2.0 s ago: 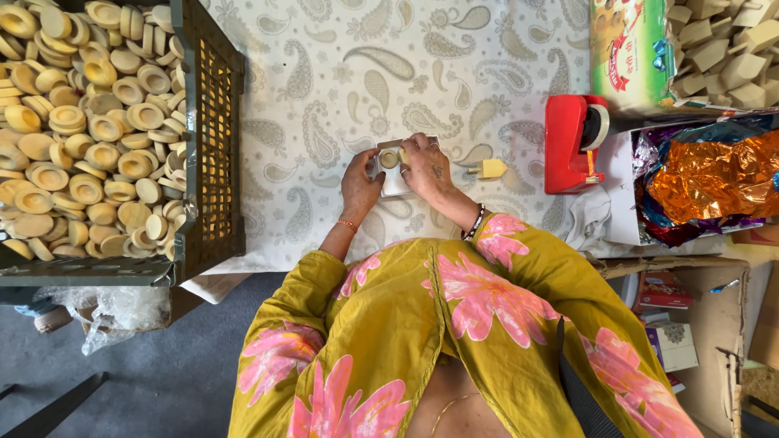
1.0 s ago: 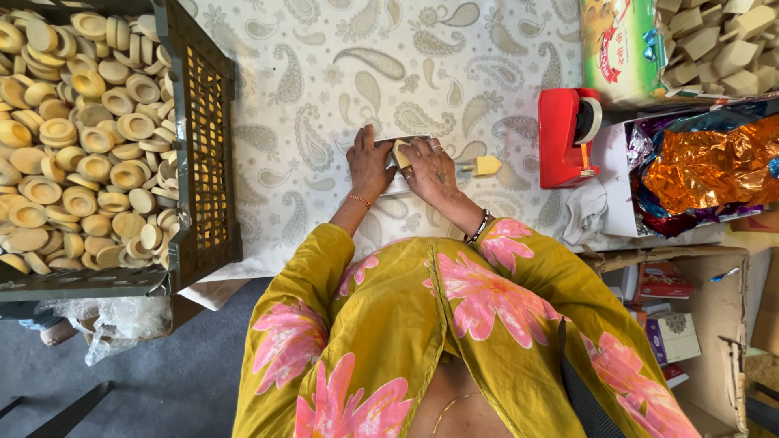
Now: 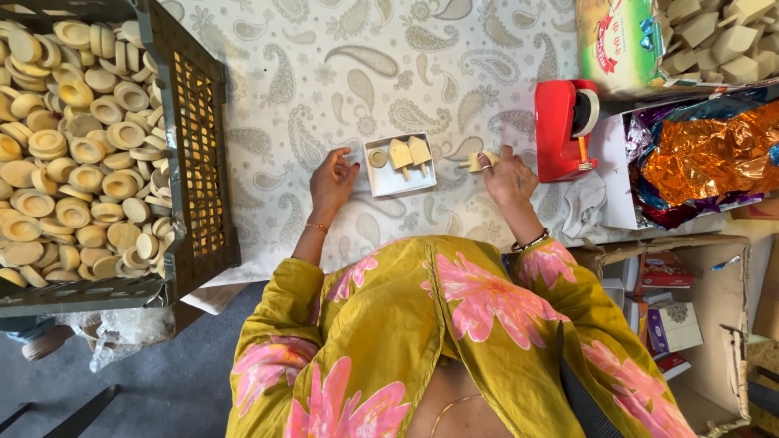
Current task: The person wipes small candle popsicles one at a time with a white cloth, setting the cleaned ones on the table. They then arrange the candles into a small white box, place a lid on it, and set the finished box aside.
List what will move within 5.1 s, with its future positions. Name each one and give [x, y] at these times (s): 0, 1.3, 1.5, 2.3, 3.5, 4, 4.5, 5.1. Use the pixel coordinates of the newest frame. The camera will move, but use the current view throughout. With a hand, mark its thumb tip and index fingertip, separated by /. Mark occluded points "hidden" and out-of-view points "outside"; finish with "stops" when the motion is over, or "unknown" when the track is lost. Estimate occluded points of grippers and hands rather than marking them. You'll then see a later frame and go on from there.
cream candle popsicle: [480, 161] [396, 154] [377, 158] [376, 157] [379, 152] [381, 148] [387, 150] [387, 150]
left hand: [358, 168]/[349, 151] [369, 174]/[364, 161] [368, 176]/[364, 161] [368, 175]/[364, 161] [370, 176]/[367, 161] [372, 174]/[368, 158] [371, 176]/[365, 154] [376, 172]/[373, 147]
right hand: [480, 158]/[504, 153] [392, 161]/[401, 139] [375, 170]/[377, 148] [377, 181]/[377, 165] [385, 172]/[375, 152] [386, 171]/[376, 146] [444, 140]/[446, 125] [438, 159]/[436, 152]

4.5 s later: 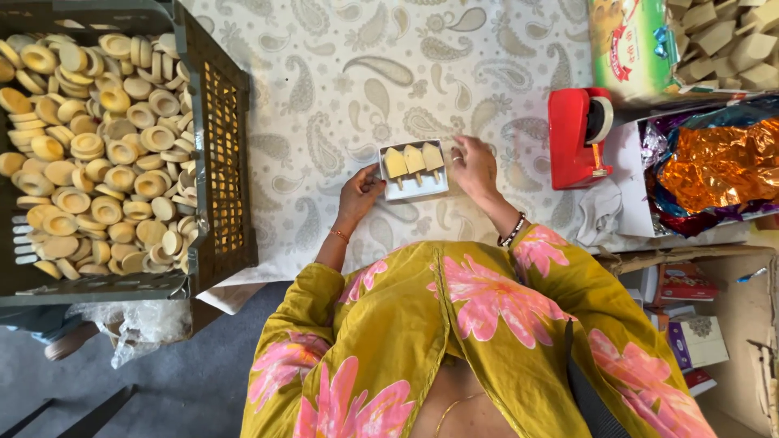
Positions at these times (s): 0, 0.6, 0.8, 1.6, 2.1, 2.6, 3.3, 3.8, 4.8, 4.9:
small white open box: [414, 170] [419, 170] [419, 168] [424, 171] [423, 171] [419, 154] stops
left hand: [383, 185]/[378, 165] [389, 182]/[385, 157] [389, 179]/[384, 154] [418, 172]/[421, 142] [414, 171]/[427, 142] [367, 164]/[354, 137] [351, 177]/[339, 153] [351, 176]/[339, 154] [347, 158]/[336, 141] [349, 159]/[338, 141]
right hand: [454, 149]/[456, 135] [449, 169]/[447, 161] [452, 170]/[449, 161] [439, 175]/[437, 144] [438, 176]/[438, 144] [480, 177]/[485, 160] [481, 195]/[491, 175] [481, 195]/[491, 174] [641, 238]/[644, 231] [668, 250]/[672, 243]

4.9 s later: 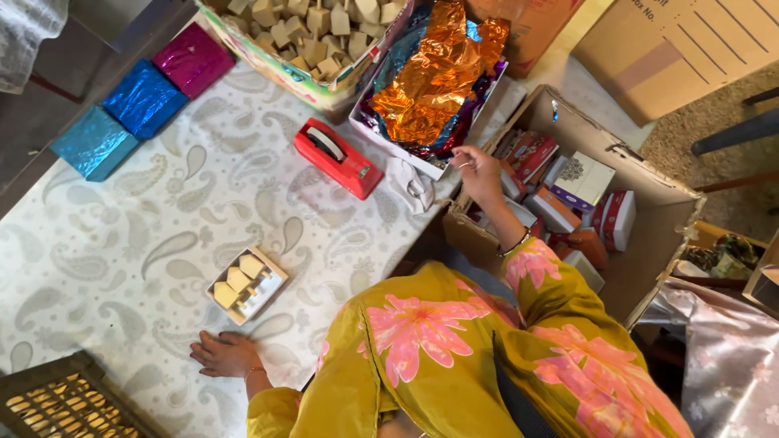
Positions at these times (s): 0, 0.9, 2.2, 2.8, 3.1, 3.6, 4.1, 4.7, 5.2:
blue and silver foil sheet: hidden hidden outside outside outside outside outside outside [203, 220]
left hand: [222, 332]/[201, 331] [238, 328]/[216, 327] [249, 323]/[225, 323] [249, 320]/[223, 327] [250, 324]/[226, 332] [250, 326]/[227, 336] [250, 330]/[226, 340] [211, 337]/[190, 343] [243, 267]/[227, 253]
right hand: [457, 157]/[454, 150] [420, 148]/[423, 145] outside outside outside outside outside [369, 51]/[371, 48] [290, 272]/[276, 270]

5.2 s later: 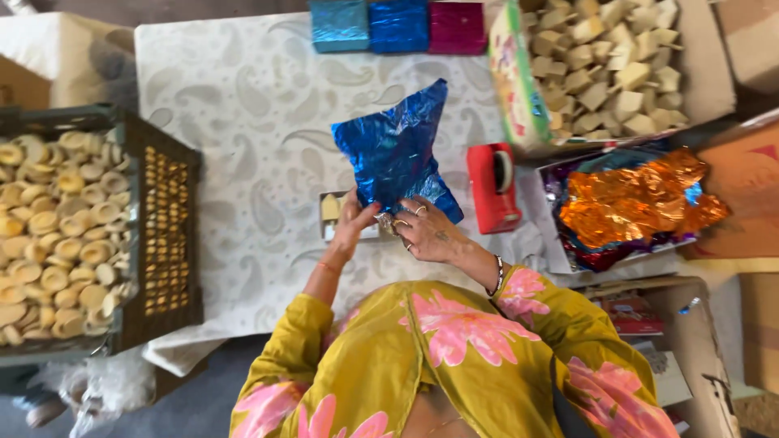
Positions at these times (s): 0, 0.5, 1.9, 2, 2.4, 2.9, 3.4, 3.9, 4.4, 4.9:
blue and silver foil sheet: [396, 152] [247, 181] [258, 207] [261, 206] [263, 204] [275, 189] [304, 188] stops
left hand: [377, 204]/[373, 183] [235, 206]/[229, 209] [282, 232]/[287, 214] [280, 232]/[286, 213] [288, 237]/[294, 218] [310, 223]/[300, 192] [336, 192]/[331, 175] [355, 193]/[352, 175] [359, 181]/[357, 162] [367, 180]/[367, 163]
right hand: [406, 241]/[398, 229] [412, 206]/[411, 189] [349, 246]/[334, 199] [349, 250]/[331, 200] [350, 249]/[341, 196] [569, 262]/[574, 256] [602, 398]/[600, 394] [593, 379]/[589, 381] outside [584, 383]/[586, 376]

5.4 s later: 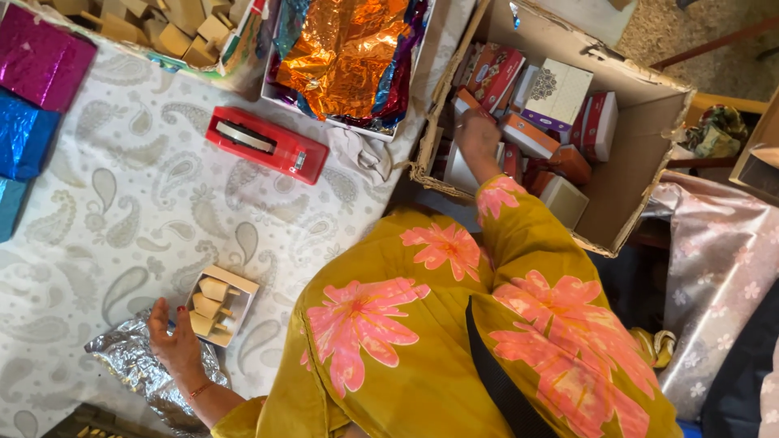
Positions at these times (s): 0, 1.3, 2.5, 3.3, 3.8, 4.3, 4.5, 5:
orange box with white base: [467, 106] [539, 62] [501, 107] [472, 114] stops
orange and red printed box with white base: [511, 161] [511, 161] [511, 161] [511, 161] [531, 169] [545, 171] [556, 136] [559, 79]
left hand: [182, 309]/[162, 299] [192, 300]/[175, 289] [213, 284]/[198, 270] stops
right hand: [461, 119]/[464, 120] [567, 70]/[573, 60] [535, 99]/[527, 103] [500, 199]/[528, 176] [536, 195]/[549, 184] [562, 156]/[569, 149] [583, 130]/[583, 116] [608, 89]/[607, 59]

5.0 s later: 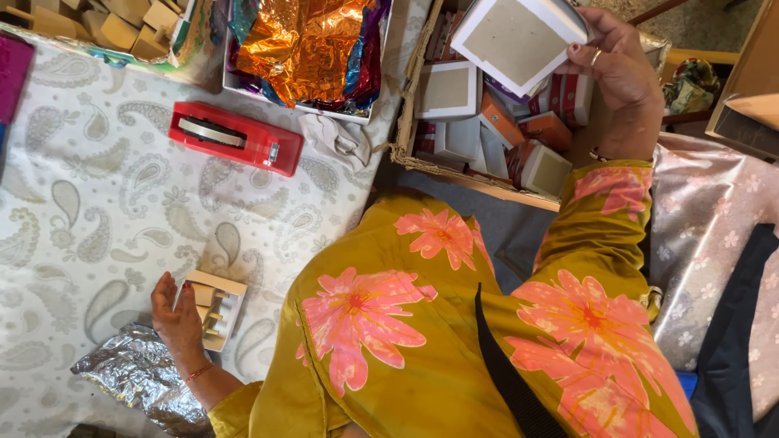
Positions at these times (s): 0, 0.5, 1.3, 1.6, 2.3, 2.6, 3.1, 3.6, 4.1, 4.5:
orange and red printed box with white base: [519, 39] [562, 31] [387, 109] [290, 231] [264, 248] [236, 231] [235, 262] [237, 250] [243, 258] [256, 260]
left hand: [187, 289]/[169, 274] [195, 285]/[176, 271] [228, 252]/[220, 233] [225, 257]/[253, 221] [266, 281]/[219, 265] [234, 311]/[220, 304] [219, 302]/[209, 283] [208, 289]/[205, 260] [208, 295]/[200, 269] [215, 287]/[222, 259]
right hand: [570, 47]/[567, 14] [596, 34]/[611, 10] [441, 119]/[422, 68] [344, 223]/[304, 201] [282, 220]/[260, 209] [256, 213]/[247, 204] [242, 227]/[237, 224] [252, 218]/[251, 219] [259, 234]/[232, 216] [265, 242]/[237, 224]

